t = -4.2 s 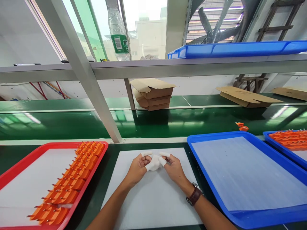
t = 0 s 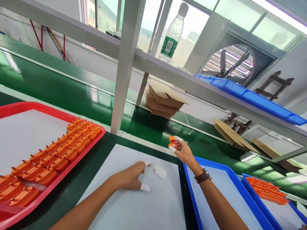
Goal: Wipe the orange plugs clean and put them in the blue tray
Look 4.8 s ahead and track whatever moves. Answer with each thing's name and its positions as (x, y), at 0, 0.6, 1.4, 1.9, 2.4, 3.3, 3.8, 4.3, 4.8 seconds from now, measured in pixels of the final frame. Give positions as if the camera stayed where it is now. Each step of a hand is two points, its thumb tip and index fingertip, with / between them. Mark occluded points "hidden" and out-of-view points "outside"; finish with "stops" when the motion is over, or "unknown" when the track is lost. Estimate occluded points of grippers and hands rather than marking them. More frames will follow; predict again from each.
white wiping cloth: (160, 172) (158, 170) (154, 168) (157, 167) (157, 169) (159, 167) (161, 169) (155, 171) (157, 170)
orange plug: (173, 142) (144, 162) (147, 166) (153, 162) (155, 168) (155, 164) (156, 168) (152, 169) (154, 171)
left hand: (149, 189)/(151, 168) (152, 171)/(147, 169) (150, 176)/(149, 171) (156, 173)/(155, 168) (155, 180)/(154, 168) (154, 174)/(151, 161) (155, 179)/(153, 167) (152, 179)/(150, 168) (153, 181)/(152, 170)
right hand: (171, 147)/(174, 137) (161, 174)/(155, 164) (154, 167)/(150, 164) (157, 166)/(156, 162) (155, 169)/(157, 158) (158, 166)/(161, 156) (160, 166)/(161, 156) (155, 171)/(155, 158) (157, 169)/(157, 158)

